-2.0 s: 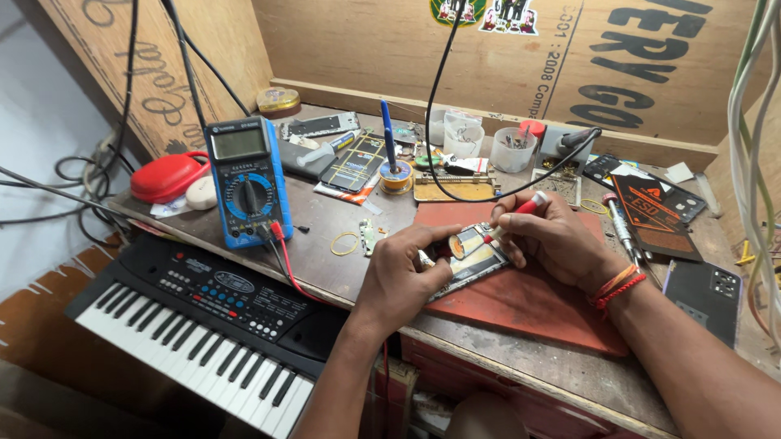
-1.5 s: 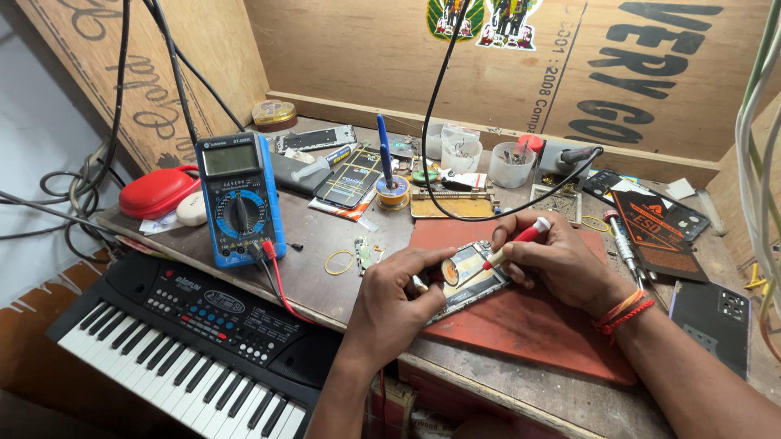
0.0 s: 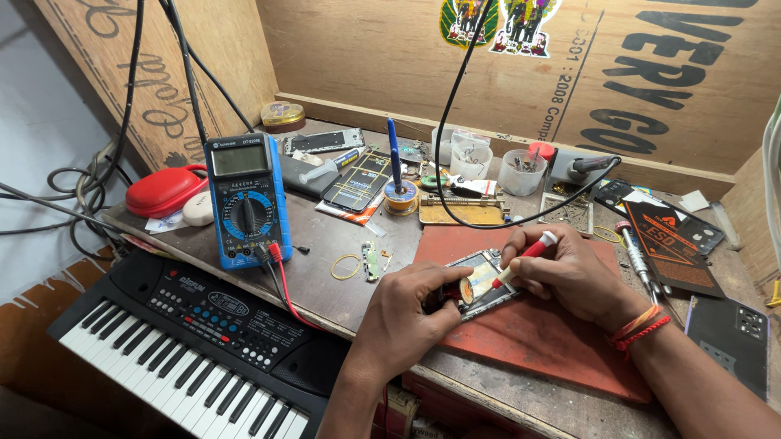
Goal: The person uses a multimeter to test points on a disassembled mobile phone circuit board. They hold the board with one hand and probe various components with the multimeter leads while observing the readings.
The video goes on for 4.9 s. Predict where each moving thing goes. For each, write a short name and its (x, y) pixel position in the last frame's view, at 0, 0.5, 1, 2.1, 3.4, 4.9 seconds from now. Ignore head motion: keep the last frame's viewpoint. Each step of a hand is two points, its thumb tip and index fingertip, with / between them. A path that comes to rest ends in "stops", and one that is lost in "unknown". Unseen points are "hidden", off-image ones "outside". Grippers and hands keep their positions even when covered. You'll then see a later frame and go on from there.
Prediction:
red and white precision screwdriver: (520, 261) (518, 263) (539, 251) (550, 233) (547, 241) (544, 243)
small dark tool with round copper-colored end: (454, 291) (454, 291) (453, 292) (429, 270) (490, 273) (494, 275)
left hand: (454, 303)/(468, 269) (455, 303)/(468, 268) (457, 303)/(468, 268) (437, 285)/(441, 242) (491, 286)/(511, 266) (494, 287)/(509, 271)
right hand: (509, 267)/(506, 266) (508, 269)/(504, 268) (533, 251)/(531, 252) (549, 205)/(539, 236) (541, 212)/(540, 245) (534, 218)/(533, 246)

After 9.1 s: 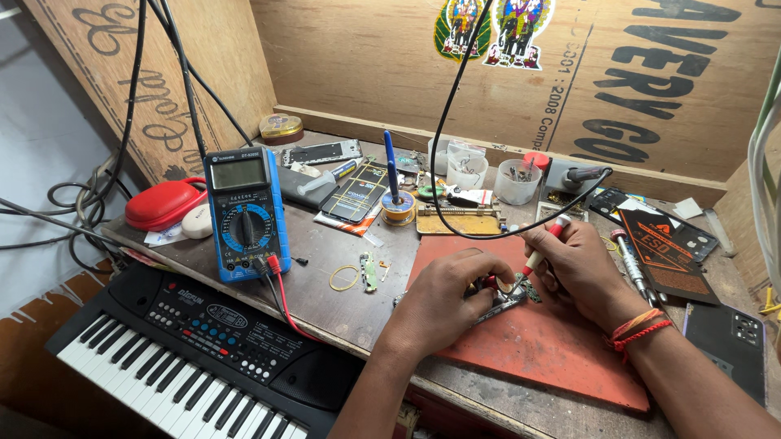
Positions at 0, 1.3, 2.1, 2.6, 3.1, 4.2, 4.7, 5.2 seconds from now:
red and white precision screwdriver: (539, 251) (540, 251) (542, 250) (541, 250) (540, 251) (540, 251) (569, 246) (581, 240)
small dark tool with round copper-colored end: (493, 282) (493, 281) (493, 281) (492, 282) (492, 282) (493, 282) (480, 264) (476, 260)
left hand: (491, 294)/(508, 278) (493, 294)/(508, 278) (492, 295)/(509, 279) (492, 294)/(508, 278) (492, 295)/(507, 278) (494, 294)/(508, 278) (489, 277)/(497, 263) (483, 270)/(490, 256)
right hand: (527, 230)/(530, 256) (528, 232)/(531, 255) (530, 229)/(534, 253) (529, 229)/(533, 254) (528, 230)/(531, 254) (527, 232)/(530, 256) (563, 198)/(564, 240) (605, 188)/(570, 234)

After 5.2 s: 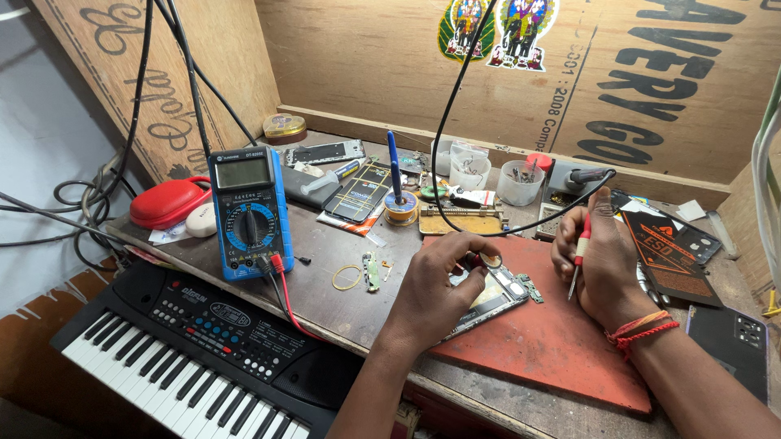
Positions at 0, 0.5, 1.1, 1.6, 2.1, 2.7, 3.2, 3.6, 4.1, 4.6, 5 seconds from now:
red and white precision screwdriver: (583, 241) (562, 225) (553, 231) (543, 222) (543, 222) (542, 222) (542, 223) (544, 223) (550, 228) stops
right hand: (608, 190)/(572, 235) (569, 206)/(557, 213) (556, 208)/(567, 191) (547, 214)/(552, 189) (545, 216)/(551, 190) (545, 217)/(548, 192) (544, 217)/(548, 195) (545, 215)/(551, 194) (552, 209)/(560, 192) (551, 211)/(557, 192) (561, 217)/(553, 194)

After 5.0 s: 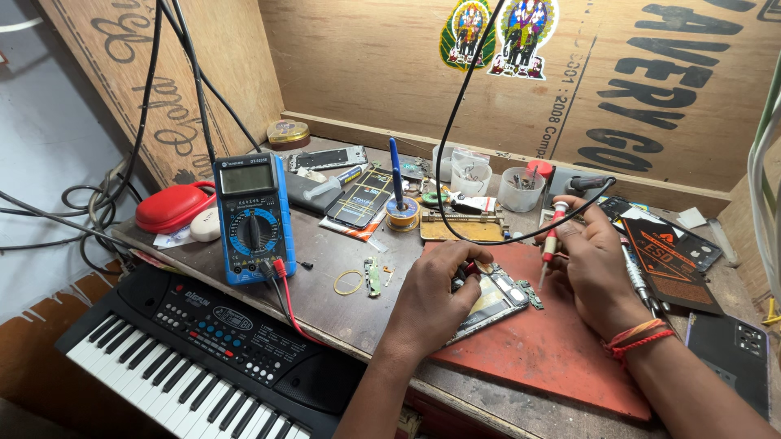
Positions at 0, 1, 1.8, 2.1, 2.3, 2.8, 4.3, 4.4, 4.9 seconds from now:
red and white precision screwdriver: (552, 239) (561, 241) (560, 234) (551, 229) (559, 224) (562, 237) stops
right hand: (562, 224)/(553, 200) (558, 213)/(553, 214) (573, 207)/(548, 206) (538, 226)/(530, 224) (549, 217)/(540, 223) (558, 222)/(549, 241) stops

